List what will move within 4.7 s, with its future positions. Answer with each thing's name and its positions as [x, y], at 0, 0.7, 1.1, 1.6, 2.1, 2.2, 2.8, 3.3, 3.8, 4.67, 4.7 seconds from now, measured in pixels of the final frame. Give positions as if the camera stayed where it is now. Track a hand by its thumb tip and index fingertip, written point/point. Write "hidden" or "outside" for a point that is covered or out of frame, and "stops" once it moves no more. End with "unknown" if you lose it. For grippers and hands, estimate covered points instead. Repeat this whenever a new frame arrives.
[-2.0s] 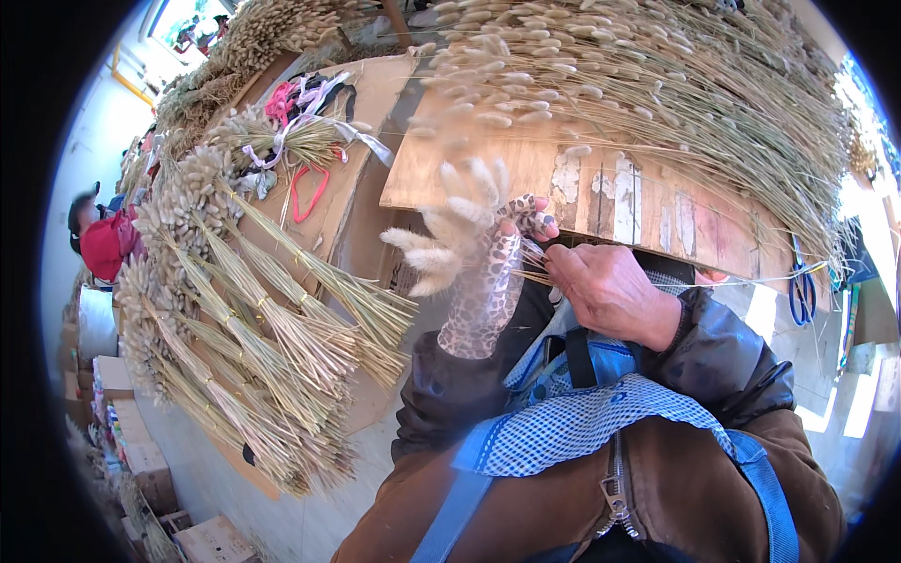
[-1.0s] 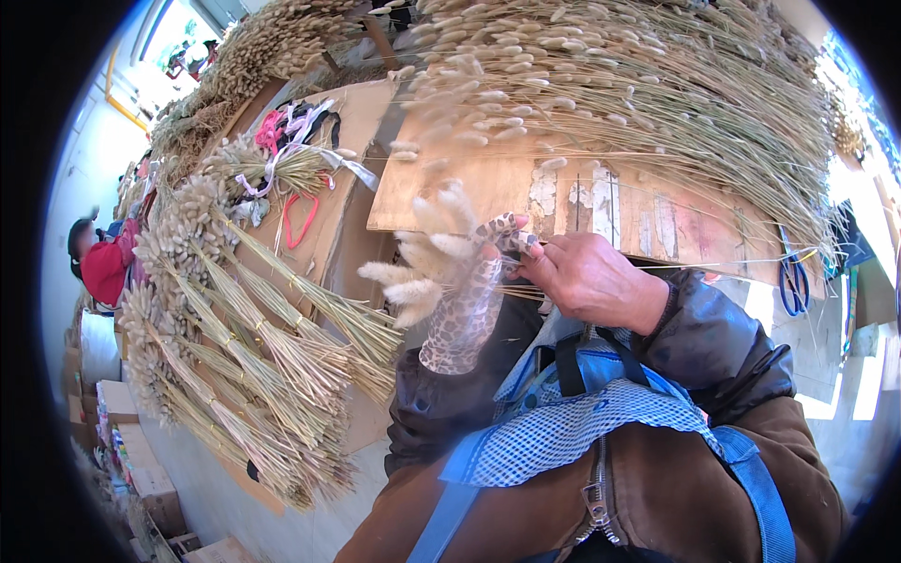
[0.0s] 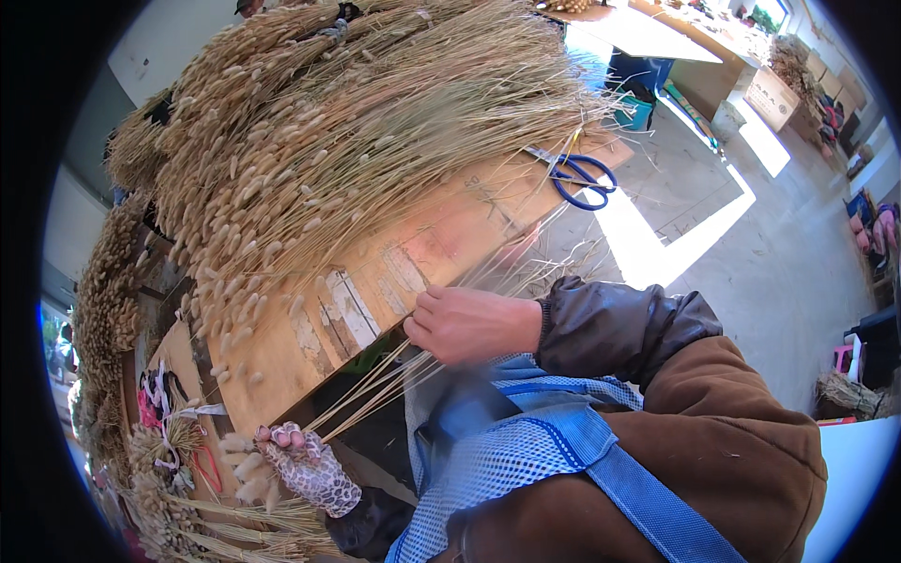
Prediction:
small bunch of bunny tail grass: [307, 431] [311, 433] [309, 435] [306, 433] [313, 434] [311, 439] [292, 436] [307, 446] [312, 409] [302, 417] [302, 417]
single thin straw strand: hidden hidden hidden hidden hidden [584, 65] [666, 146] [643, 282] [473, 258] hidden hidden
left hand: [261, 445]/[265, 430] [270, 436]/[273, 434] [272, 443]/[270, 432] [266, 438]/[274, 437] [278, 438]/[281, 434] [276, 443]/[278, 437] [253, 444]/[249, 433] [254, 453]/[254, 445] [271, 412]/[275, 403] [274, 406]/[286, 389] [274, 408]/[286, 388]
right hand: [438, 341]/[432, 327] [561, 159]/[555, 149] [604, 122]/[596, 115] [604, 123]/[599, 117] [573, 85]/[574, 83] [583, 78]/[584, 76] [692, 174]/[683, 161] [682, 229]/[689, 222] [440, 321]/[427, 294] [389, 386]/[374, 369] [387, 387]/[369, 374]

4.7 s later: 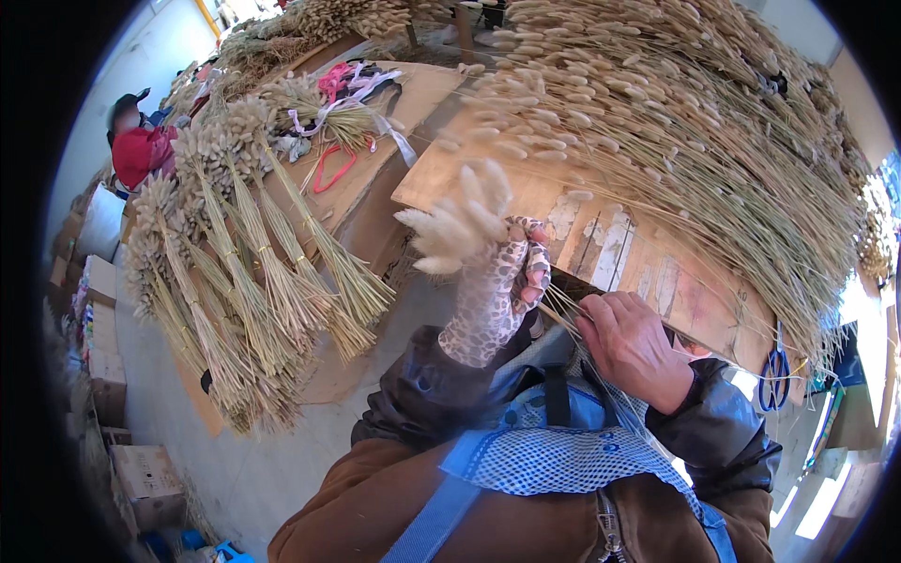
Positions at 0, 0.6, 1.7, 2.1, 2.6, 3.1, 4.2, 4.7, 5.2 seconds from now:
small bunch of bunny tail grass: [512, 262] [481, 262] [487, 258] [499, 249] [492, 263] [499, 270] [508, 320] [538, 312] [565, 320]
left hand: [514, 230]/[537, 233] [500, 226]/[520, 235] [490, 235]/[515, 238] [512, 251]/[517, 221] [534, 278]/[540, 238] [510, 248]/[537, 234] [466, 229]/[494, 218] [547, 271]/[567, 254] [585, 293]/[602, 283]
right hand: [588, 330]/[592, 309] [495, 269]/[502, 241] [521, 297]/[528, 287] [556, 273]/[555, 259] [542, 301]/[529, 269] [535, 321]/[533, 289] [615, 465]/[631, 463] [667, 417]/[672, 411] [605, 389]/[615, 373]

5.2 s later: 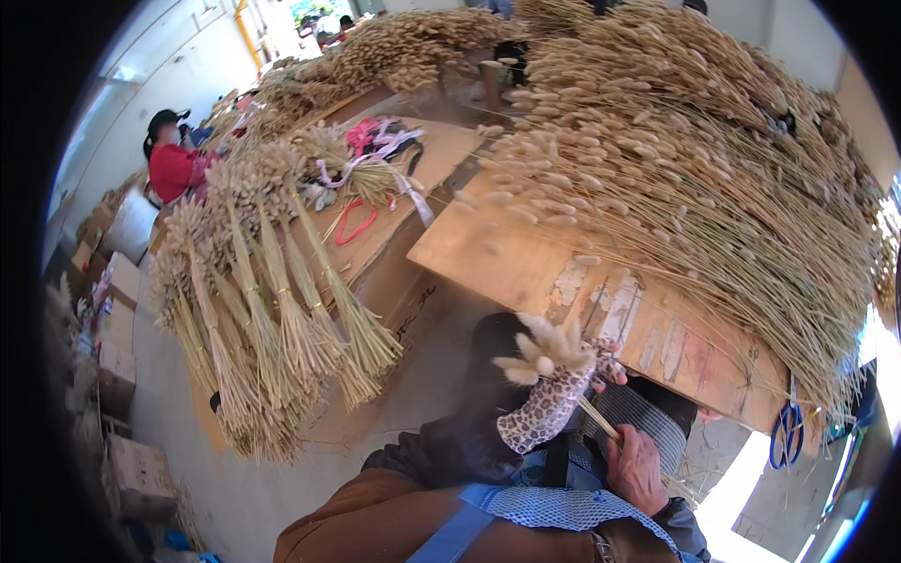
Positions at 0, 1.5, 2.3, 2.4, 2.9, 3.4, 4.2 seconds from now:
small bunch of bunny tail grass: [570, 383] [601, 387] [586, 387] [589, 388] [588, 387] [611, 383] [611, 382]
left hand: [590, 357]/[609, 347] [543, 395]/[552, 361] [492, 337]/[472, 292] [490, 338]/[468, 292] [500, 330]/[472, 283] [544, 312]/[509, 265] [534, 304]/[540, 279]
right hand: [607, 452]/[618, 436] [627, 471]/[630, 465] [628, 468]/[631, 462] [629, 469]/[631, 462] [626, 471]/[628, 466] [641, 460]/[642, 462] [641, 461]/[642, 464]

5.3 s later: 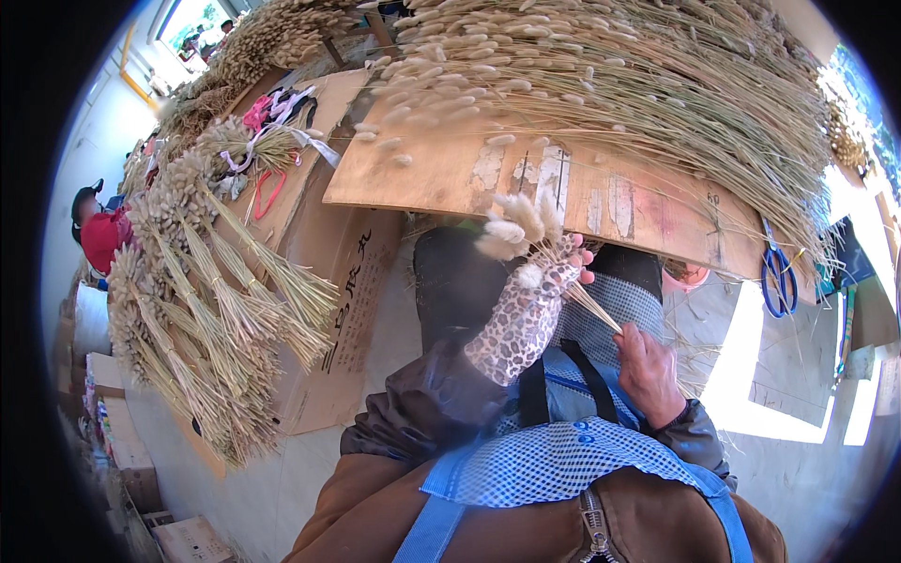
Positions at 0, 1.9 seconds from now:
left hand: [576, 265]/[585, 244] [534, 227]/[497, 216]
right hand: [617, 344]/[623, 334] [539, 289]/[544, 240]

